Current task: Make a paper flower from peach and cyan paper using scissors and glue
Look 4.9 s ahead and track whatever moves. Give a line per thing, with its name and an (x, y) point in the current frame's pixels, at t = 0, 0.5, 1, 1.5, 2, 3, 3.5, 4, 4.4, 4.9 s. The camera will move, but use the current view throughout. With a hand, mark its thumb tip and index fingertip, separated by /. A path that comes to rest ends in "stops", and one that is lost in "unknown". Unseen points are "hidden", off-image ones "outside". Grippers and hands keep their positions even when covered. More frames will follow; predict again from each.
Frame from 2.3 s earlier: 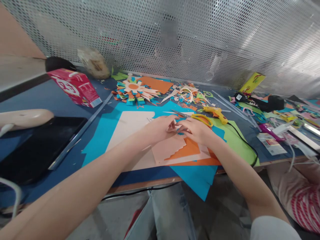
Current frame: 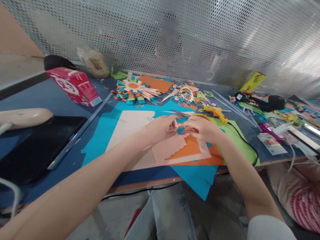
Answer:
serrated peach paper flower with cyan center: (181, 131) (181, 131) (181, 130) (180, 130) (181, 130) (173, 128) (173, 129) stops
small peach paper sheet with jagged edge: (167, 147) (167, 147) (167, 147) (167, 147) (167, 146) (166, 143) (165, 142) (165, 142) (165, 142) (161, 144)
left hand: (175, 130)/(179, 124) (176, 130)/(178, 123) (176, 130)/(179, 124) (176, 131)/(178, 125) (176, 129)/(181, 120) (169, 121)/(170, 112) (169, 123)/(171, 115) (170, 121)/(170, 115) (167, 122)/(170, 117) (168, 125)/(171, 118)
right hand: (187, 132)/(179, 130) (188, 132)/(180, 131) (188, 132)/(181, 130) (185, 132)/(178, 131) (192, 124)/(184, 120) (194, 131)/(185, 129) (221, 164)/(208, 157) (205, 154)/(193, 148) (200, 157)/(195, 158) (198, 157)/(193, 156)

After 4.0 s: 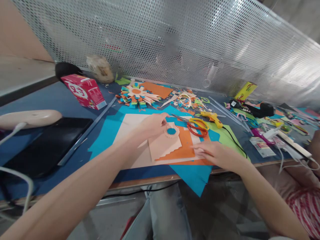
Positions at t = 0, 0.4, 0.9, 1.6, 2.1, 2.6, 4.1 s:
serrated peach paper flower with cyan center: (171, 131) (171, 132) (171, 133) (172, 135) (174, 119) (181, 116) (181, 122)
orange paper sheet with stepped edge: (185, 148) (183, 148) (183, 153) (185, 155) stops
left hand: (169, 124)/(170, 119) (166, 126)/(169, 120) (167, 128)/(170, 121) (165, 128)/(170, 121) (166, 114)/(168, 106) (171, 114)/(171, 106) (176, 119)/(176, 111)
right hand: (200, 154)/(190, 149) (196, 157)/(192, 158) (194, 157)/(189, 156) (179, 131)/(177, 128) (177, 116)/(176, 117) (181, 119)/(183, 113) (182, 122)/(182, 117)

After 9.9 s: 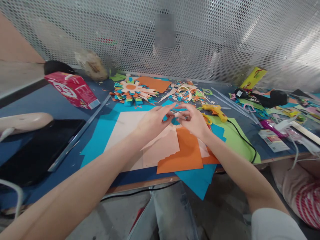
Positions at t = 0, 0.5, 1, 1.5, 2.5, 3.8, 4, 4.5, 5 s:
right hand: (178, 120)/(176, 110) (178, 119)/(180, 110) (177, 120)/(177, 111) (179, 118)/(180, 110) (179, 115)/(182, 107) (178, 118)/(181, 110) stops

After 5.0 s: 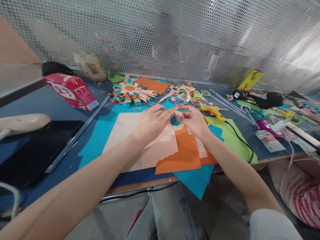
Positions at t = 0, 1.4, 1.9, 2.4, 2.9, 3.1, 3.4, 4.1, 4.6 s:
left hand: (172, 115)/(176, 108) (172, 118)/(177, 106) (172, 118)/(177, 107) (172, 116)/(179, 105) (171, 117)/(177, 102) (170, 117)/(176, 101) (170, 118)/(177, 102) (172, 117)/(177, 103) (172, 118)/(178, 108)

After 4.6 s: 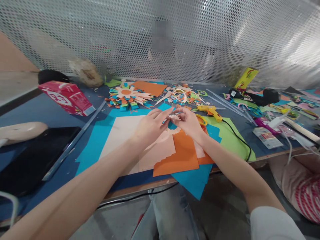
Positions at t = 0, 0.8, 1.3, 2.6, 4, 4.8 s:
serrated peach paper flower with cyan center: (173, 124) (175, 117) (175, 111) (179, 118) (172, 123) (171, 125)
left hand: (169, 120)/(174, 109) (166, 117)/(170, 115) (182, 142)/(186, 134) (171, 122)/(168, 113) (167, 121)/(176, 114) (167, 122)/(177, 109)
right hand: (171, 120)/(173, 114) (177, 116)/(177, 109) (178, 111)/(181, 103) (175, 120)/(182, 111) (175, 127)/(181, 112) (176, 128)/(179, 111)

